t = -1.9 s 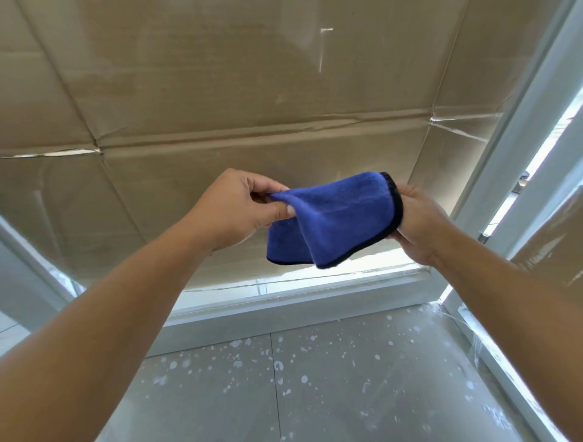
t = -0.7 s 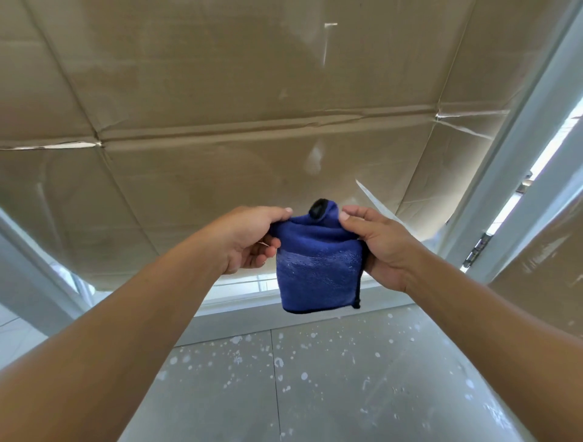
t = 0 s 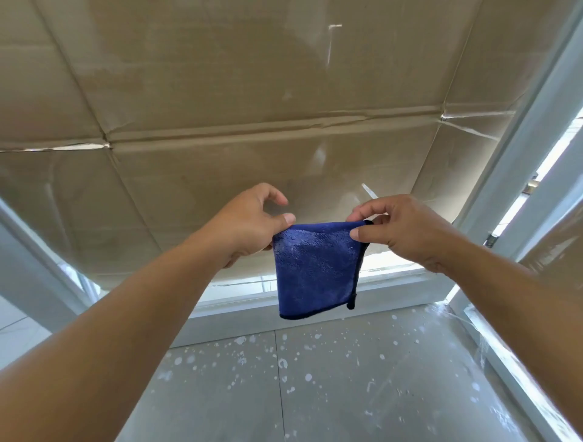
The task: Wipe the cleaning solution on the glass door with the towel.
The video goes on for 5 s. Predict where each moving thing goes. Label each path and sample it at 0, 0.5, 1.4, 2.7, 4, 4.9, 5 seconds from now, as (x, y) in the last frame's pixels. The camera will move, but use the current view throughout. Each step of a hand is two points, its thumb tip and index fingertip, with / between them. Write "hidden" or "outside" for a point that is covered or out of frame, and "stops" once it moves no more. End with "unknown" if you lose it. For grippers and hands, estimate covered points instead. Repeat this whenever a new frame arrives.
blue towel with black trim: (318, 267) (324, 239) (391, 133) (402, 243) (314, 263) (278, 265) (267, 236)
left hand: (293, 216)/(289, 211) (303, 214)/(294, 215) (319, 145)/(315, 130) (356, 180)/(360, 157) (238, 156)/(222, 135) (46, 176)/outside (27, 180)/outside
right hand: (353, 233)/(349, 225) (359, 213)/(357, 215) (364, 145)/(447, 120) (409, 234)/(422, 250) (295, 276)/(292, 253) (280, 272)/(247, 266) (245, 255)/(226, 233)

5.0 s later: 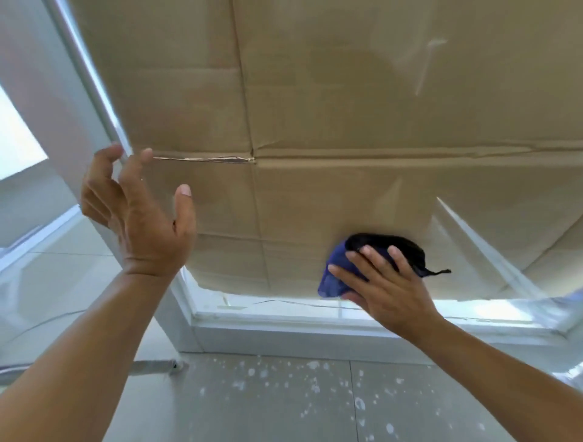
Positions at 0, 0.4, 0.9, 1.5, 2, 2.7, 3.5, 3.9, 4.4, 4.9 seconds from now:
blue towel with black trim: (373, 266) (310, 266) (305, 201) (289, 300) (221, 299) (182, 44) outside (423, 104) (552, 4) outside
left hand: (181, 189)/(144, 154) (178, 194)/(126, 151) (147, 219)/(99, 187) (126, 232)/(95, 199) (129, 239)/(101, 209) (77, 134)/(64, 99) (156, 116)/(111, 61) (234, 135)/(207, 74) (351, 115)/(334, 53) (418, 73)/outside
right hand: (343, 281)/(332, 257) (289, 286)/(270, 267) (268, 229)/(263, 194) (296, 312)/(264, 299) (220, 316)/(192, 300) (141, 82)/(121, 17) outside (368, 103)/(419, 47) (449, 39)/outside outside

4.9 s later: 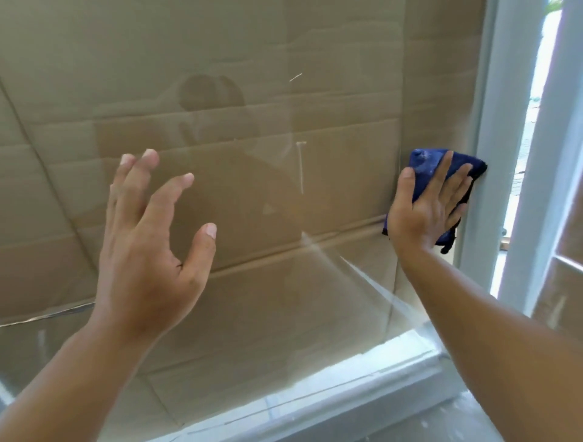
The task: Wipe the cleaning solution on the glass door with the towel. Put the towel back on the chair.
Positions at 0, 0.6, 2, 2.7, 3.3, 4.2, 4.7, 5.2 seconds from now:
blue towel with black trim: (435, 193) (301, 236) (262, 272) (224, 175) outside hidden hidden hidden
left hand: (205, 225)/(185, 181) (234, 263)/(215, 224) (254, 289)/(254, 269) (201, 112)/(215, 105) outside unknown
right hand: (411, 170)/(453, 154) (262, 258)/(272, 218) (253, 288)/(255, 261) (281, 122)/(261, 179) outside unknown

